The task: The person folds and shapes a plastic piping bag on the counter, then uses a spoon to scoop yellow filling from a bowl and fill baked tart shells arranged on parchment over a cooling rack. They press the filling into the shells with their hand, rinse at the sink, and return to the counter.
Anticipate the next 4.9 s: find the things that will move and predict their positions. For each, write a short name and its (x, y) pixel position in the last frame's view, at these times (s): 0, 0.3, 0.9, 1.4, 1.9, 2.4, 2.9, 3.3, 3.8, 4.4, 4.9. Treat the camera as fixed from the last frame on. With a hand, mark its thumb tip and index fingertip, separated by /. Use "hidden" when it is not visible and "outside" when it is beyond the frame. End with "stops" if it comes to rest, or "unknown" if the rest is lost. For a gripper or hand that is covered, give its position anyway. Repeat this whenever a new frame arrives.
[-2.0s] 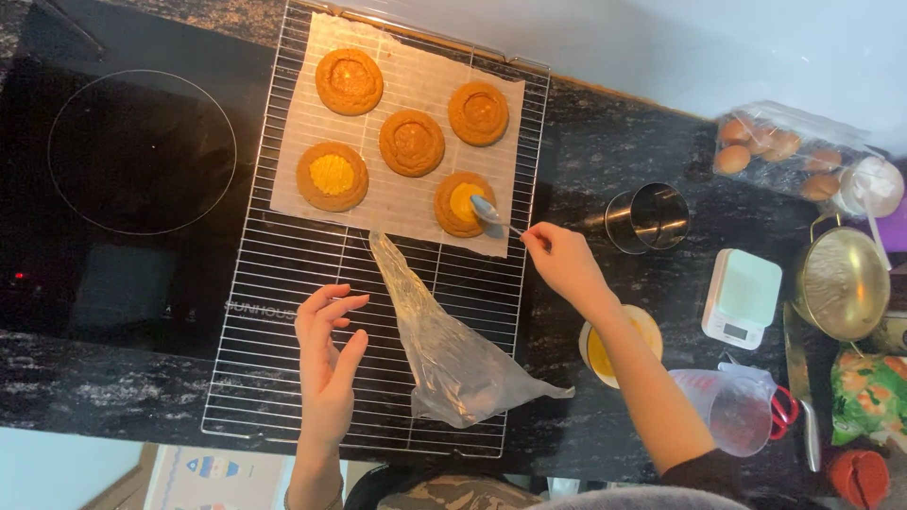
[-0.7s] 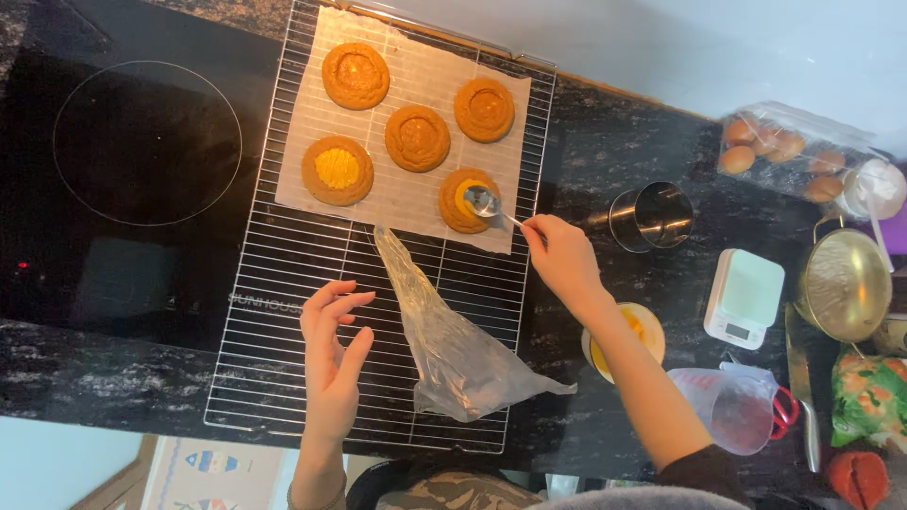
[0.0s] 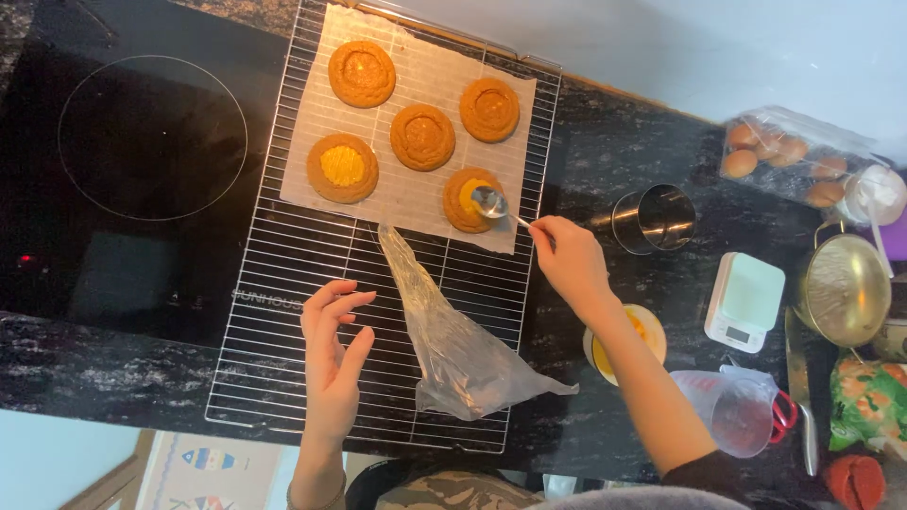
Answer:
metal spoon: (507, 214) (502, 219) (515, 209) (497, 213) (507, 224) (515, 217) (502, 215) (528, 215) (531, 203) (519, 221) (508, 232)
right hand: (532, 230)/(531, 227) (529, 232)/(531, 229) (538, 226)/(538, 223) (523, 228)/(524, 225) (533, 238)/(533, 234) (538, 232)/(539, 228) (528, 231)/(528, 228) (550, 235)/(552, 231) (552, 224)/(552, 219) (544, 237)/(545, 233) (535, 249)/(535, 248)

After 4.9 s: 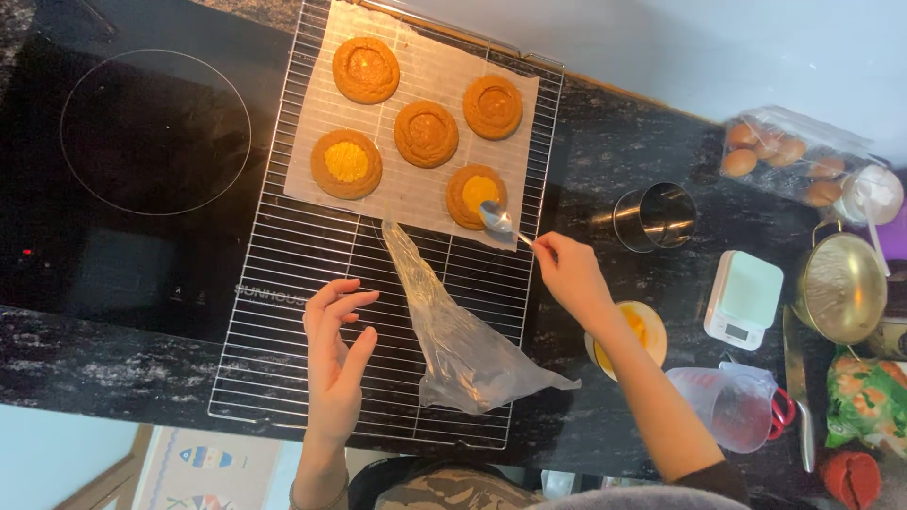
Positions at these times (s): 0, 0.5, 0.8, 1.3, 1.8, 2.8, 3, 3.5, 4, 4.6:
metal spoon: (510, 228) (505, 213) (511, 232) (510, 218) (513, 219) (519, 238) (521, 233) (544, 239) (569, 249) (571, 258)
left hand: (375, 335)/(374, 297) (375, 336)/(373, 297) (375, 336)/(375, 298) (374, 337)/(374, 299) (373, 337)/(373, 299) (472, 233)/(518, 197) (470, 227)/(504, 184) (474, 243)/(486, 194) (465, 237)/(481, 190) (466, 252)/(471, 200)
right hand: (537, 245)/(537, 243) (529, 229)/(530, 228) (536, 248)/(536, 247) (532, 239)/(533, 238) (534, 238)/(536, 237) (539, 251)/(525, 263) (545, 252)/(532, 264) (569, 268)/(553, 276) (593, 278)/(575, 287) (597, 286)/(578, 296)

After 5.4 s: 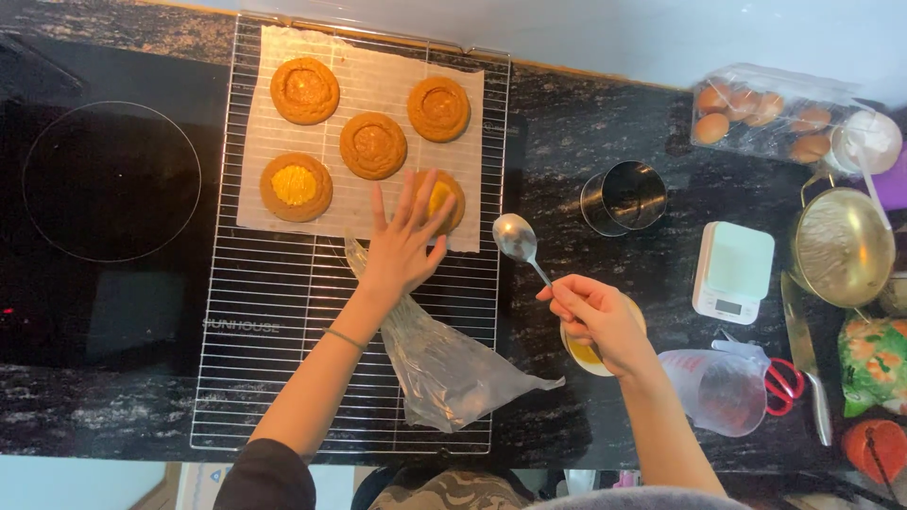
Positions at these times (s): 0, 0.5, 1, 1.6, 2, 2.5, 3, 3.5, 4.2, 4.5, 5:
metal spoon: (531, 261) (533, 263) (536, 264) (539, 271) (538, 271) (539, 274) stops
left hand: (441, 236)/(452, 191) (420, 247)/(434, 208) (433, 219)/(428, 177) (425, 230)/(422, 183) (440, 226)/(448, 185) (424, 237)/(418, 189) (425, 237)/(412, 186) (444, 217)/(434, 174) (432, 221)/(424, 178) (437, 232)/(433, 190) (430, 228)/(424, 184)
right hand: (559, 287)/(544, 299) (561, 290)/(545, 302) (565, 293)/(548, 303) (567, 297)/(549, 309) (568, 297)/(550, 310) (569, 299)/(551, 313) (572, 302)/(553, 313) stops

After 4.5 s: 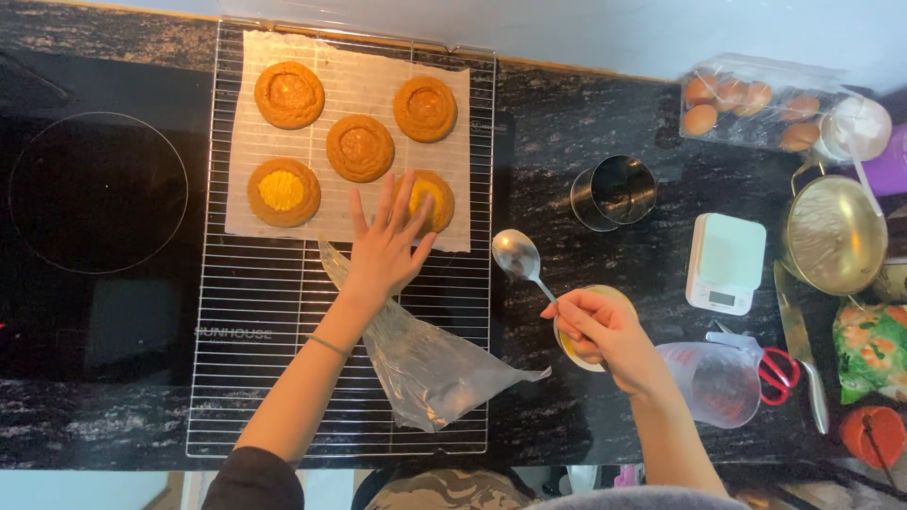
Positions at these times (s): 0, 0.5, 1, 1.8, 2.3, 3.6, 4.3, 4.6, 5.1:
metal spoon: (536, 279) (533, 279) (536, 281) (539, 284) (540, 285) (547, 290) stops
left hand: (432, 234)/(426, 192) (425, 229)/(417, 186) (422, 233)/(412, 187) (438, 248)/(428, 203) (442, 250)/(424, 199) (434, 246)/(424, 201) (427, 241)/(409, 192) (437, 262)/(429, 215) (432, 257)/(417, 205)
right hand: (568, 306)/(549, 316) (567, 307)/(548, 317) (569, 307)/(549, 319) (568, 315)/(549, 326) (567, 315)/(549, 324) (575, 317)/(554, 331) stops

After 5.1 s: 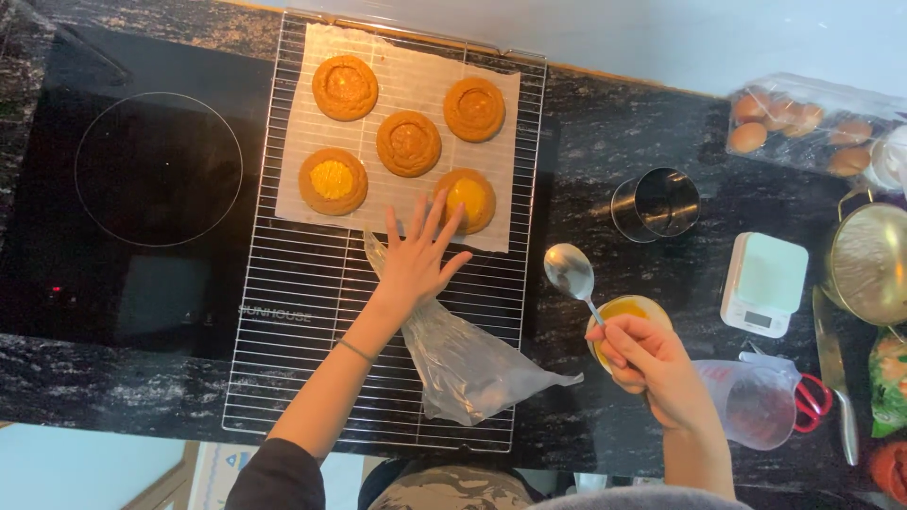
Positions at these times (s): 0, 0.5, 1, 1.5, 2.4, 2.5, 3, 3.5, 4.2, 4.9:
metal spoon: (588, 299) (589, 302) (595, 304) (595, 307) (606, 305) (609, 305) (575, 293) (582, 315) (604, 385) outside
left hand: (468, 254)/(458, 203) (487, 280)/(486, 229) (477, 270)/(474, 220) (473, 250)/(474, 204) (462, 211)/(454, 160) (460, 206)/(454, 158) (430, 217)/(480, 205) (467, 302)/(533, 293) (502, 459)/(512, 359) outside
right hand: (617, 329)/(593, 338) (617, 334)/(594, 342) (622, 337)/(598, 343) (623, 339)/(601, 345) (634, 338)/(610, 344) (636, 338)/(612, 345) (585, 330)/(581, 318) (585, 353)/(592, 347) (610, 425)/(590, 417) outside

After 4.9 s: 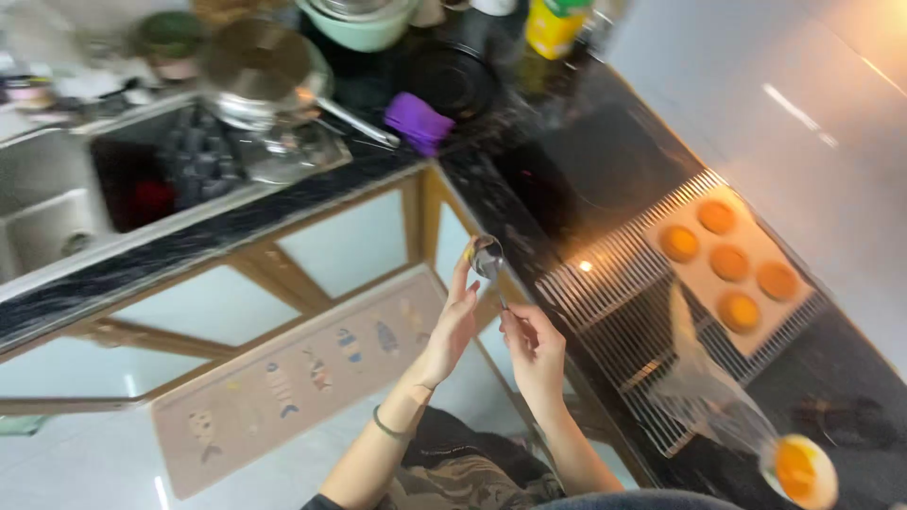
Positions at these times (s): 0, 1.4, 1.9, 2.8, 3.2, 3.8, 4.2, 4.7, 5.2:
metal spoon: (496, 285) (753, 393) (773, 395) (835, 465) (769, 366) (801, 361) hidden hidden hidden
clear plastic piping bag: (699, 382) (699, 382) (714, 343) (875, 385) (875, 385) (761, 356) (453, 354) outside outside
left hand: (473, 295)/(474, 241) (704, 408)/(714, 389) (696, 401)/(709, 396) (854, 392)/(827, 324) (727, 345)/(718, 307) (548, 321)/(526, 294) (329, 352)/(297, 335) outside outside
right hand: (508, 317)/(506, 310) (728, 415)/(735, 399) (737, 414)/(737, 393) (815, 479)/(801, 490) (743, 366)/(748, 366) (675, 288)/(683, 292) (489, 254)/(485, 200) (23, 369)/outside outside

